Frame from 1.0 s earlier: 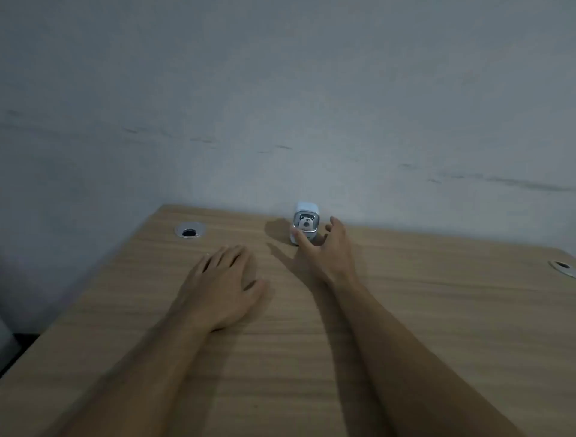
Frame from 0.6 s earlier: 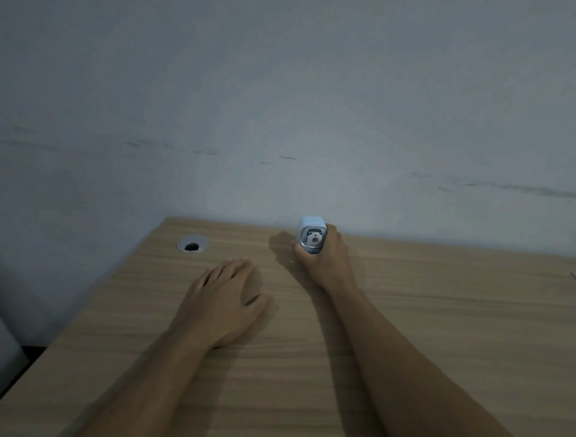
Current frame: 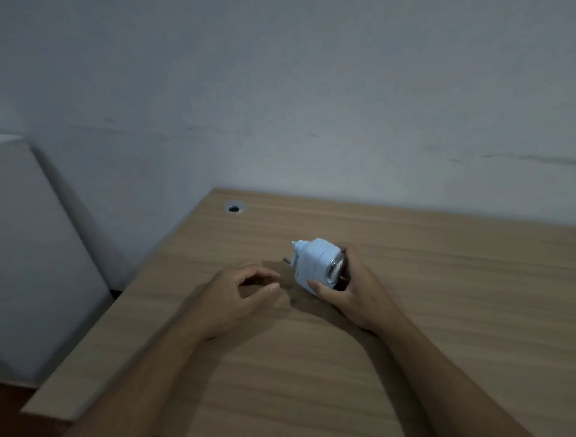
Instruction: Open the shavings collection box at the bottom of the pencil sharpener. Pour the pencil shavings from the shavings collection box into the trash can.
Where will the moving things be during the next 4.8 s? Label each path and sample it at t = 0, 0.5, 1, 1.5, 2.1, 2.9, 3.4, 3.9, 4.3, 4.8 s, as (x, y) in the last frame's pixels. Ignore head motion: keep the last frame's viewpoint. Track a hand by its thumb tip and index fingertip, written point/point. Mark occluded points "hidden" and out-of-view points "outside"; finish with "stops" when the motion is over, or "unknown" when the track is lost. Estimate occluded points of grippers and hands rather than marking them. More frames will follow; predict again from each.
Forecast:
light blue pencil sharpener: (318, 265) (307, 283) (302, 291) (318, 290) (324, 285) (327, 275) stops
translucent blue shavings box: hidden hidden hidden (282, 300) (273, 310) (137, 321) outside outside outside outside
left hand: (275, 287)/(280, 278) (285, 308)/(284, 281) (279, 316)/(287, 282) (271, 312)/(272, 283) (254, 322)/(261, 289) (119, 349)/(115, 299) outside outside outside outside
right hand: (314, 286)/(326, 255) (307, 303)/(309, 266) (306, 317)/(303, 274) (321, 317)/(314, 275) (329, 314)/(323, 273) (152, 362)/(181, 272) outside outside outside outside

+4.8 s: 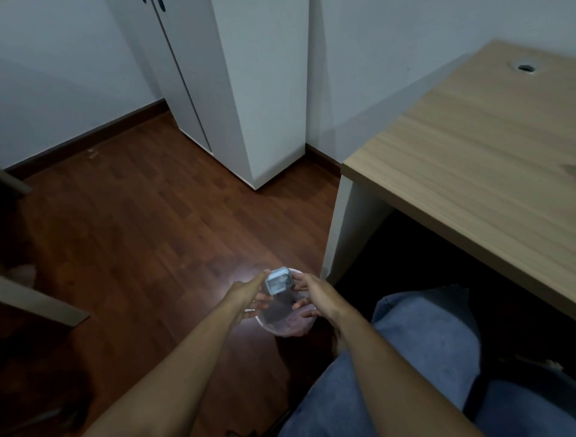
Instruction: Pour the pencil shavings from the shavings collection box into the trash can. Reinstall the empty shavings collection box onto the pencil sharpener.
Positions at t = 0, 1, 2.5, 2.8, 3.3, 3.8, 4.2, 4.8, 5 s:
translucent blue shavings box: (278, 281) (284, 285) outside outside outside hidden hidden hidden hidden
left hand: (268, 268)/(270, 289) (275, 303)/(277, 276) (572, 204)/outside outside outside outside outside outside outside
right hand: (300, 279)/(284, 272) (307, 289)/(283, 284) outside outside outside outside outside outside outside

